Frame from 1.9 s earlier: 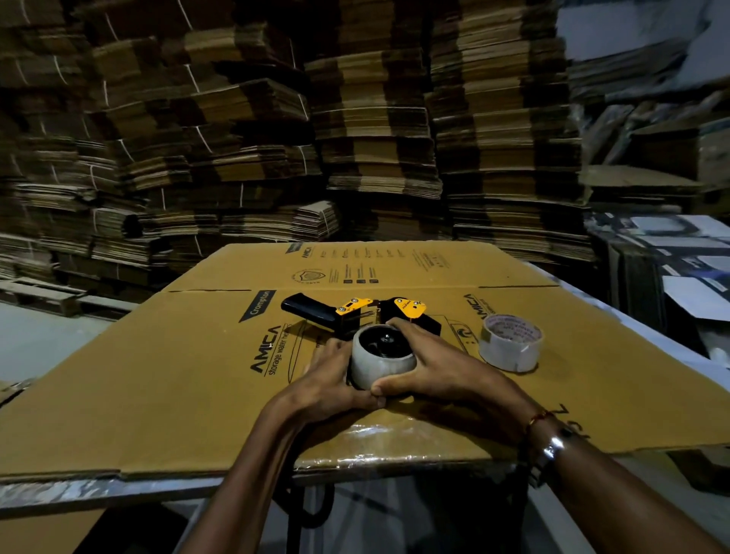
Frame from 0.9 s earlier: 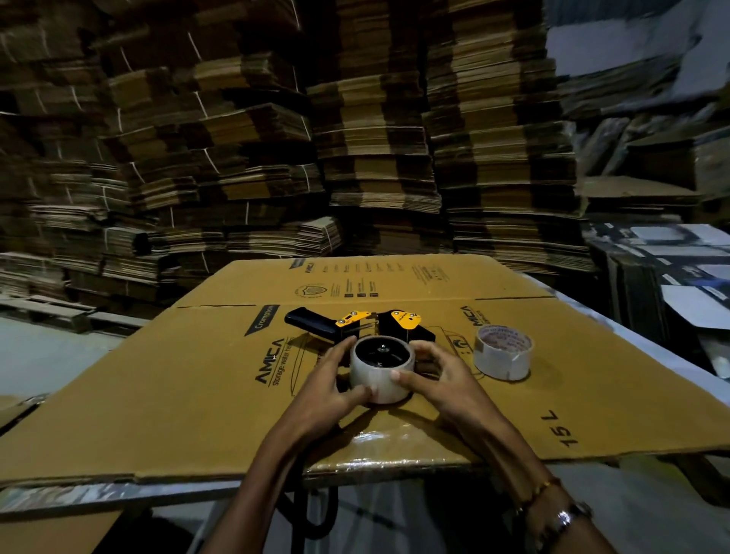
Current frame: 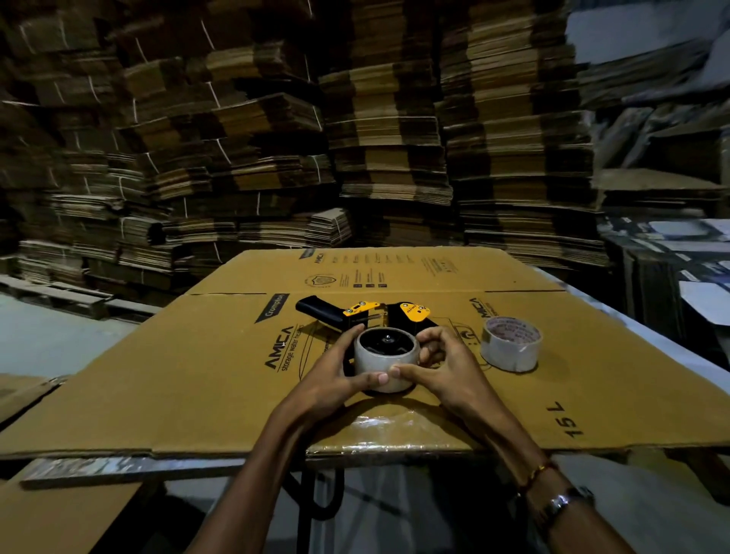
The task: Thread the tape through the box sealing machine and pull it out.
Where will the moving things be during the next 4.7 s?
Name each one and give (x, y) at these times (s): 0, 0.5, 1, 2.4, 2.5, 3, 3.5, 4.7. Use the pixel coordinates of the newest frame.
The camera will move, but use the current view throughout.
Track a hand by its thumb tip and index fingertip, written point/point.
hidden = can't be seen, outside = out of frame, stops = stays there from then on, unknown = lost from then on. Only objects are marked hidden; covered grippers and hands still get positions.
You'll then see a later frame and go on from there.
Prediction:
left hand: (387, 379)/(364, 322) (386, 376)/(360, 327) (372, 356)/(359, 348) (360, 336)/(370, 331) (360, 336)/(368, 332) (369, 338)/(373, 340) (360, 338)/(372, 330) (407, 371)/(374, 314)
right hand: (392, 369)/(416, 339) (385, 370)/(406, 323) (387, 372)/(404, 327) (380, 380)/(415, 348) (383, 376)/(417, 354) (387, 376)/(399, 366) (386, 370)/(409, 343) (388, 382)/(409, 347)

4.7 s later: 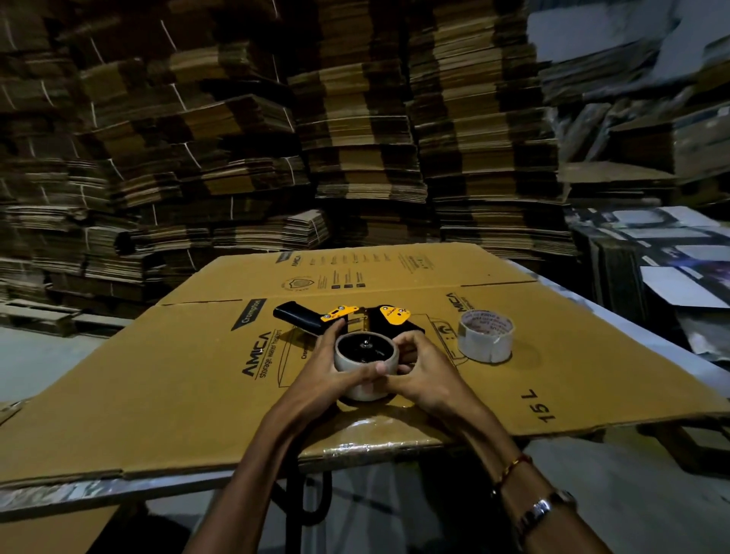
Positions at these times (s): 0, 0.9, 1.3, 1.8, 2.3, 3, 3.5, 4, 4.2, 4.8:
full roll of clear tape: (366, 363) (364, 360) (365, 359) (365, 359) (364, 359) (355, 363) stops
left hand: (384, 370)/(350, 315) (360, 355)/(342, 316) (366, 356)/(344, 316) (360, 359)/(345, 317) (360, 360)/(347, 317) (325, 326)/(320, 328) (360, 391)/(350, 344) (352, 384)/(334, 380) (344, 384)/(332, 381) (334, 382)/(334, 386)
right hand: (367, 382)/(387, 346) (369, 376)/(390, 347) (370, 374)/(394, 345) (370, 376)/(393, 345) (366, 375)/(392, 346) (391, 364)/(364, 342) (386, 369)/(360, 357) (369, 372)/(355, 360) (365, 373)/(354, 361) (361, 375)/(353, 362)

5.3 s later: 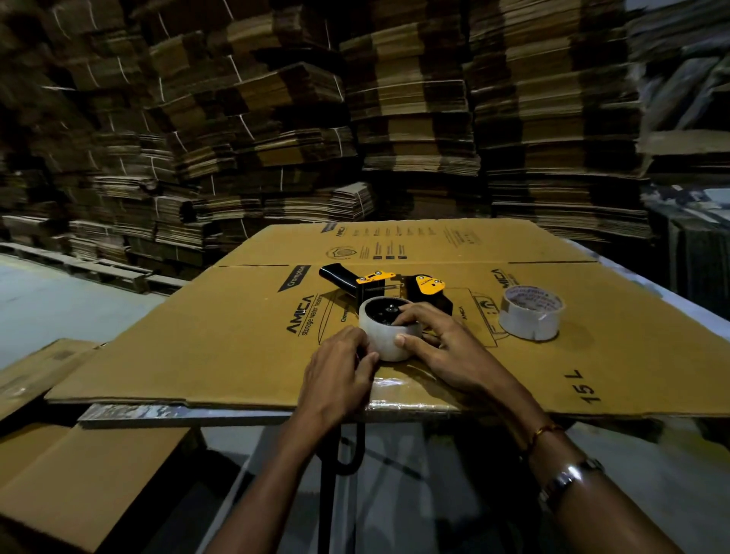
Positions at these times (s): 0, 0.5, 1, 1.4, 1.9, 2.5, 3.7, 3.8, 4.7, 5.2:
black and yellow tape dispenser: (384, 286) (384, 286) (384, 286) (384, 286) (381, 295) (385, 313) (423, 336) (424, 340) (425, 359) (414, 349)
full roll of clear tape: (390, 327) (390, 326) (389, 327) (389, 326) (423, 312) (422, 302) (416, 300) (412, 301) (402, 307) (399, 306)
left hand: (376, 351)/(370, 355) (388, 348)/(373, 344) (370, 345)/(365, 348) (340, 291)/(345, 286) (346, 289)/(338, 287) (407, 346)/(413, 324) (390, 295)/(407, 291) (390, 295)/(404, 292) (388, 307)/(391, 319) (387, 310)/(391, 325)
right hand: (398, 337)/(391, 327) (398, 337)/(391, 328) (401, 335)/(394, 328) (402, 335)/(395, 327) (428, 318)/(428, 310) (429, 306)/(428, 303) (436, 300)/(422, 294) (428, 295)/(414, 292) (421, 325)/(418, 293) (422, 334)/(427, 319)

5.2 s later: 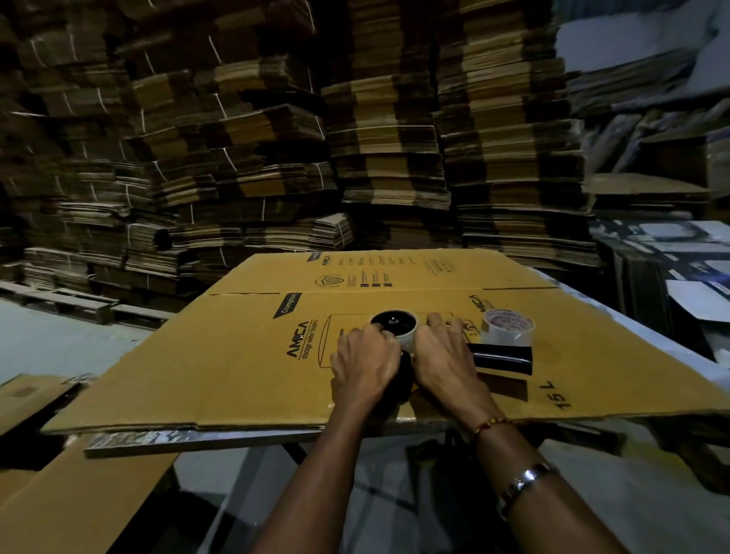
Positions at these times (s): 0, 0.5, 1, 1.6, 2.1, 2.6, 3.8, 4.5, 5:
black and yellow tape dispenser: (411, 368) (410, 358) (407, 351) (412, 347) (427, 342) stops
left hand: (386, 332)/(388, 346) (383, 327)/(378, 329) (382, 320)/(385, 315) (381, 318)/(383, 313) (381, 318)/(386, 315) (380, 320)/(385, 315) (374, 315)/(368, 310) (409, 420)/(405, 415) (372, 405)/(383, 412)
right hand: (417, 354)/(420, 340) (410, 342)/(418, 335) (407, 337)/(412, 331) (419, 354)/(417, 353) (434, 375)/(437, 387) (438, 386)/(449, 398) (419, 405)/(431, 420) (398, 402)/(404, 419) (373, 399)/(381, 403)

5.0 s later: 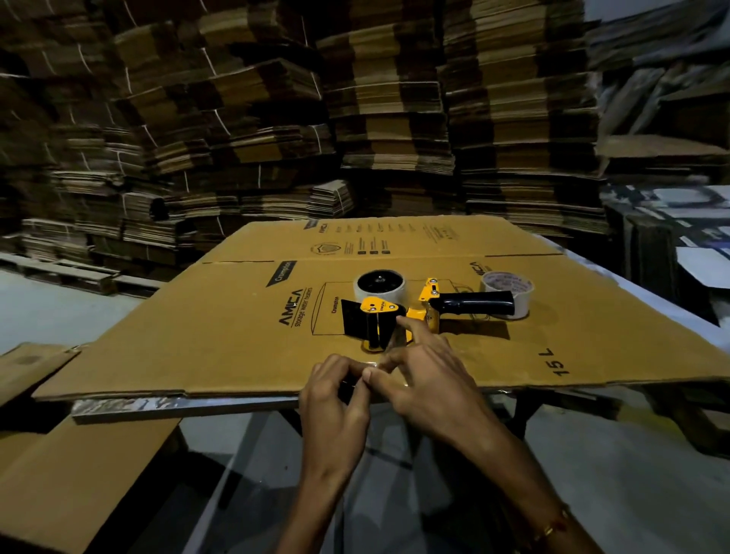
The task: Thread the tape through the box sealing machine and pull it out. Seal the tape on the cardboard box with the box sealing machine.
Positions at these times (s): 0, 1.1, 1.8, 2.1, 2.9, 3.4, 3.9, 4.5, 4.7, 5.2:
black and yellow tape dispenser: (419, 314) (407, 322) (405, 322) (399, 322) (392, 318) (386, 309) (380, 277) (372, 246) (376, 232) (379, 238)
left hand: (363, 372)/(373, 379) (327, 332)/(327, 333) (335, 327)/(336, 331) (334, 326)/(334, 329) (322, 315)/(324, 314) (314, 292)/(315, 290) (315, 248)/(317, 250) (353, 196)/(323, 204) (371, 178)/(318, 204) (327, 195)/(323, 197)
right hand: (363, 367)/(372, 371) (436, 332)/(425, 276) (432, 322)/(416, 290) (405, 325)/(418, 293) (420, 341)/(413, 301) (418, 333)/(407, 303) (401, 294)/(393, 286) (366, 257)/(377, 275) (368, 247)/(382, 281) (376, 244)/(390, 270)

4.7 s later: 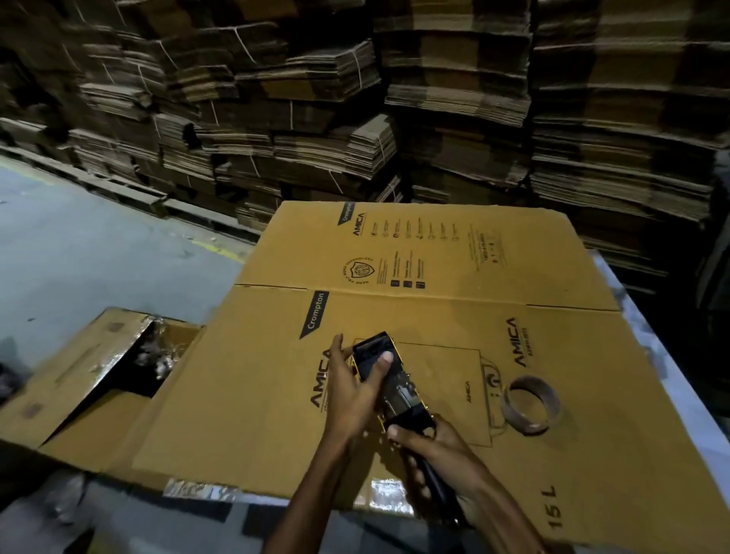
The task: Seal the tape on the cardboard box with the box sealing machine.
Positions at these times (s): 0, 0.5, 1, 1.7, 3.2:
black and yellow tape dispenser: (398, 395) (401, 400) (390, 386) (397, 395) outside
full roll of clear tape: hidden hidden hidden (431, 391) (498, 548)
left hand: (398, 351)/(344, 327) (354, 324)/(350, 314) (373, 338)/(387, 350) (385, 351)/(396, 360) (435, 407)/(437, 471)
right hand: (387, 431)/(401, 425) (394, 439)/(409, 426) (368, 406)/(375, 424) (362, 418)/(353, 434) outside

